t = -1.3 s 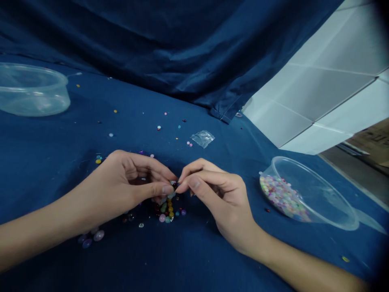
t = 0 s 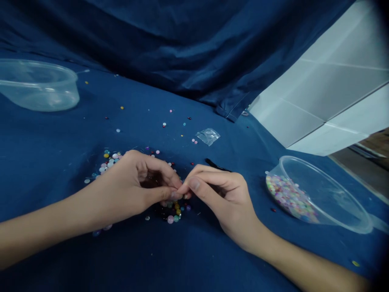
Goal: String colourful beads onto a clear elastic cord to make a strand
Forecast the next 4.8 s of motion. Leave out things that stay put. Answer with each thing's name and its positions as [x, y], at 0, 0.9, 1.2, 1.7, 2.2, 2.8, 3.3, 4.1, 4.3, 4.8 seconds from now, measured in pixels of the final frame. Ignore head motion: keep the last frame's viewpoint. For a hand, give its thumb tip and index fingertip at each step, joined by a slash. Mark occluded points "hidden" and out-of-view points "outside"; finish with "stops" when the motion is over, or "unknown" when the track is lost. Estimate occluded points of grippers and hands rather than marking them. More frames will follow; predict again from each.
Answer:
colourful bead strand on clear elastic cord: [176, 206] [175, 207] [174, 208] [175, 211] [174, 204] [174, 199] [173, 196] [177, 195] stops
left hand: [184, 192]/[186, 195] [185, 193]/[184, 197] [182, 195]/[182, 200] [182, 197]/[182, 201] [182, 188]/[183, 192] [180, 178]/[181, 181] [178, 173]/[180, 174] [175, 174]/[180, 164] [176, 169]/[173, 161] [180, 171]/[179, 164]
right hand: [186, 176]/[177, 199] [183, 178]/[174, 200] [181, 180]/[174, 204] [182, 180]/[176, 206] [187, 177]/[178, 200] [196, 171]/[185, 189] [198, 168]/[188, 187] [199, 167]/[188, 187] [197, 168]/[188, 189] [197, 169]/[187, 190]

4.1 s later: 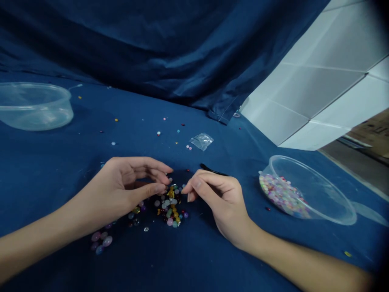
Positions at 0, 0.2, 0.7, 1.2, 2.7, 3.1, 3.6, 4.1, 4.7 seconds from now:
colourful bead strand on clear elastic cord: [172, 204] [172, 204] [171, 204] [170, 208] [175, 207] [175, 208] [174, 209] [174, 210] [173, 213]
left hand: [170, 184]/[174, 173] [170, 179]/[167, 171] [174, 181]/[173, 173] [177, 195]/[176, 184] [182, 181]/[180, 180] [182, 184]/[181, 182] [182, 186]/[182, 185] [182, 189]/[182, 188] [183, 195]/[184, 191]
right hand: [191, 176]/[182, 195] [189, 177]/[182, 198] [189, 178]/[181, 199] [191, 182]/[180, 201] [179, 190]/[180, 188] [176, 197]/[179, 190] [174, 193]/[181, 194] [176, 194]/[182, 195] [186, 199]/[185, 202]

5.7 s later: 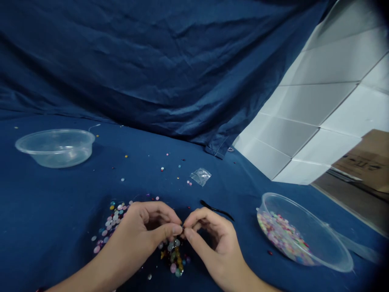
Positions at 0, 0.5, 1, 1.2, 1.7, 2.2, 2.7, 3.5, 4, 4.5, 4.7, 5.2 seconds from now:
left hand: [186, 227]/[180, 231] [183, 232]/[180, 229] [186, 233]/[183, 232] [188, 235]/[183, 232] [189, 237]/[183, 233] [189, 237]/[183, 232] [190, 234]/[184, 232] [189, 232]/[184, 232] [188, 231]/[185, 226] [186, 222]/[182, 224] stops
right hand: [186, 228]/[184, 231] [180, 234]/[183, 233] [179, 234]/[180, 230] [181, 237]/[180, 229] [183, 236]/[181, 230] [183, 236]/[181, 229] [183, 234]/[182, 226] [184, 236]/[181, 224] [181, 235]/[182, 224] [179, 229]/[182, 223] [181, 227]/[182, 222] [183, 222]/[183, 222]

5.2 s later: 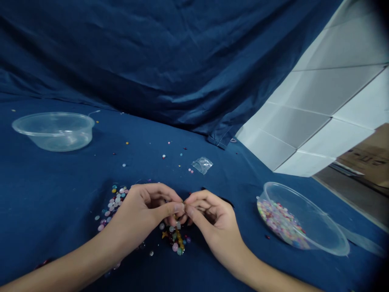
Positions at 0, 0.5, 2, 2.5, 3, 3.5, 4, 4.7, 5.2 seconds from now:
left hand: [187, 205]/[184, 207] [190, 206]/[185, 208] [189, 206]/[185, 207] [188, 207]/[185, 206] [187, 209]/[184, 208] [189, 216]/[187, 214] [190, 219]/[188, 213] [191, 217]/[186, 218] [192, 222]/[187, 219]
right hand: [185, 205]/[185, 205] [187, 205]/[185, 207] [183, 211]/[185, 208] [176, 222]/[184, 209] [175, 230]/[184, 209] [180, 222]/[186, 210] [181, 217]/[181, 205] [183, 219]/[177, 207] [183, 218]/[177, 206]

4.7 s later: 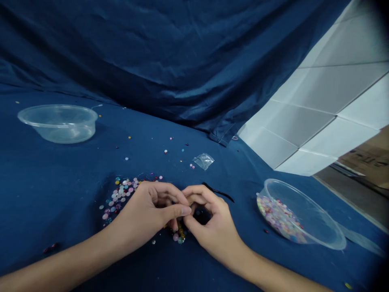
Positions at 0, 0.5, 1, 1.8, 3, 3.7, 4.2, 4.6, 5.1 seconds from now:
left hand: [194, 208]/[189, 209] [195, 213]/[190, 210] [191, 203]/[188, 201] [190, 196]/[185, 198] [186, 196]/[183, 197] [189, 199]/[187, 200] [187, 200]/[186, 197] [188, 198]/[185, 199] [187, 203]/[186, 199]
right hand: [185, 211]/[180, 199] [186, 210]/[180, 198] [184, 205]/[183, 195] [185, 200]/[184, 198] [188, 209]/[179, 211] [176, 211]/[183, 188] [178, 210]/[184, 190] stops

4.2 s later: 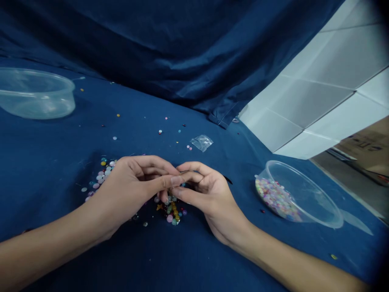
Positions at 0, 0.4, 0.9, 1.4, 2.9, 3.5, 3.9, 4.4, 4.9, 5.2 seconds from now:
right hand: [172, 191]/[179, 170] [171, 189]/[179, 168] [170, 193]/[179, 172] [170, 191]/[176, 176] [177, 189]/[165, 195] [177, 187]/[166, 194] [177, 187]/[166, 189] [179, 185]/[166, 187] [172, 189]/[173, 173] [177, 184]/[176, 175]

